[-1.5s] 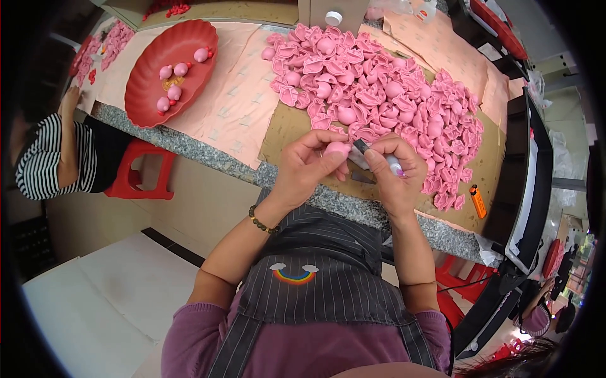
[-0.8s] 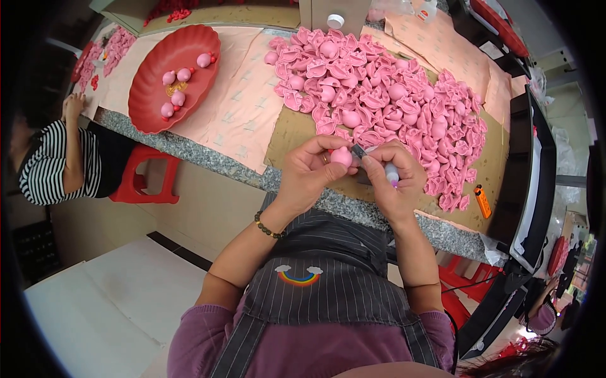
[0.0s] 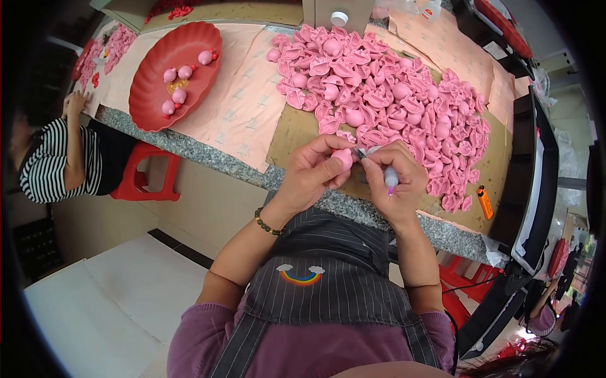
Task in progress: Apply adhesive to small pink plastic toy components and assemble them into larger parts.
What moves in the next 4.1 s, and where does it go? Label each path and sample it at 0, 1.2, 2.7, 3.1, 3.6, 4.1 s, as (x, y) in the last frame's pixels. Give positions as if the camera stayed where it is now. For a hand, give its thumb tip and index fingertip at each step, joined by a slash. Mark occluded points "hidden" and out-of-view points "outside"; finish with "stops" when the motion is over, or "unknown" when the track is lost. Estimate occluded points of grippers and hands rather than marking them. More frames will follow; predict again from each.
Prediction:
small glue bottle with purple nozzle: (390, 179) (380, 191) (370, 194) (369, 195) (374, 190) (384, 181)
left hand: (342, 158)/(352, 147) (353, 170)/(358, 154) (354, 171)/(357, 152) (352, 171)/(356, 152) (342, 158)/(354, 148) (344, 157)/(353, 153)

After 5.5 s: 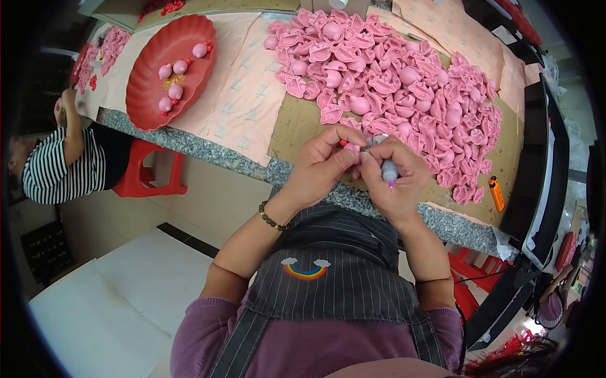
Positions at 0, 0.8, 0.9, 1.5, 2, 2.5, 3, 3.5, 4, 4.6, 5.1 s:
left hand: (355, 152)/(360, 146) (354, 151)/(360, 144) (354, 151)/(360, 144) (351, 151)/(357, 149) (350, 150)/(354, 148) (349, 148)/(354, 147) (346, 143)/(360, 141) (348, 145)/(360, 144) (345, 144)/(358, 145) stops

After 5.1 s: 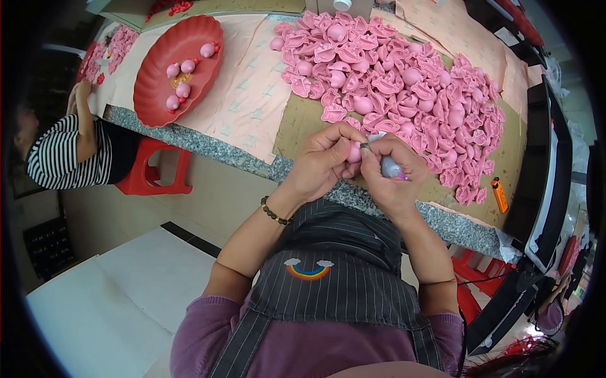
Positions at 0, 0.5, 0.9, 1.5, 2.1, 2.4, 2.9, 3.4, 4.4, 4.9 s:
small glue bottle with purple nozzle: (391, 168) (404, 170) (399, 178) (388, 184) (379, 192) (378, 192) (379, 188) (376, 190) (372, 193) (371, 195)
left hand: (346, 140)/(361, 141) (350, 146)/(368, 138) (352, 146)/(368, 141) (357, 147)/(375, 143) (359, 155)/(370, 147) (361, 157)/(370, 147) (361, 154)/(370, 146) (361, 154)/(369, 145) stops
right hand: (366, 149)/(369, 151) (378, 152)/(381, 153) (377, 151)/(381, 151) (375, 151)/(376, 153) (375, 156)/(372, 152) (375, 159)/(371, 154) (377, 155)/(375, 152) (375, 156)/(373, 152) (374, 158)/(371, 153) (370, 159)/(366, 154)

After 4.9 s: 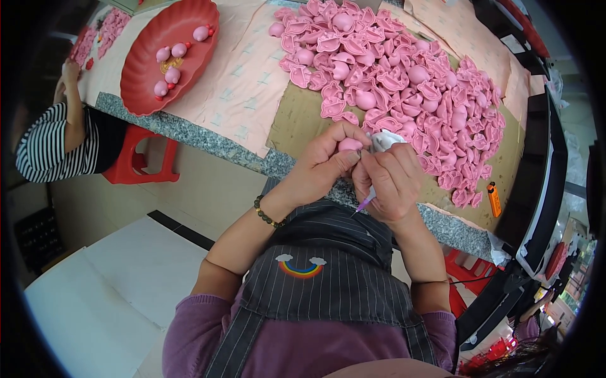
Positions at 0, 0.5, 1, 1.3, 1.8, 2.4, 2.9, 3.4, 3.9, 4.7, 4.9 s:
small glue bottle with purple nozzle: (369, 195) (390, 182) (391, 180) (391, 179) (393, 176) (394, 176) (391, 176) (394, 170) stops

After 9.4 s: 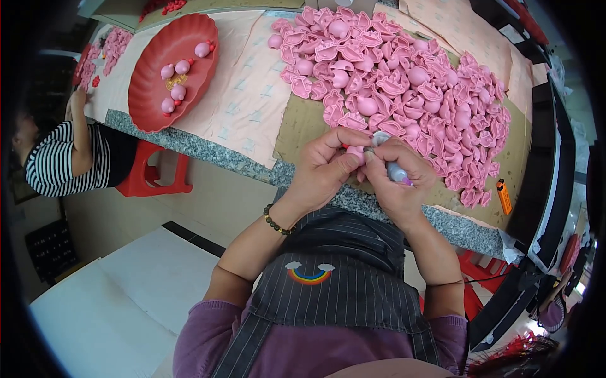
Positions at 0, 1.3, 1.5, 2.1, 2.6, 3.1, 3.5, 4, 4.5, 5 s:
pink round plastic toy with red tip: (355, 153) (355, 154) (354, 153) (356, 153) (355, 154) (355, 153) (354, 153) (335, 159) (334, 157) (301, 156)
small glue bottle with purple nozzle: (398, 174) (397, 176) (396, 176) (397, 177) (395, 178) (397, 178) (406, 179) (411, 176) (407, 178) (396, 187)
thin metal blade: (368, 148) (368, 149) (368, 148) (368, 150) (368, 149) (368, 150) (379, 147) (384, 148) (377, 150) (340, 166)
left hand: (359, 154)/(367, 141) (357, 153)/(366, 142) (358, 152)/(367, 142) (357, 153)/(366, 141) (356, 156)/(366, 143) (357, 154)/(366, 139) (355, 147)/(362, 133) (332, 126)/(338, 148) (312, 119)/(339, 145) (327, 155)/(319, 156)
right hand: (371, 155)/(372, 158) (371, 156)/(372, 158) (371, 155)/(372, 157) (370, 156)/(373, 156) (373, 156)/(373, 157) (369, 156)/(372, 158) (379, 154)/(381, 156) (384, 155)/(385, 156) (379, 155)/(381, 157) (361, 168)/(371, 157)

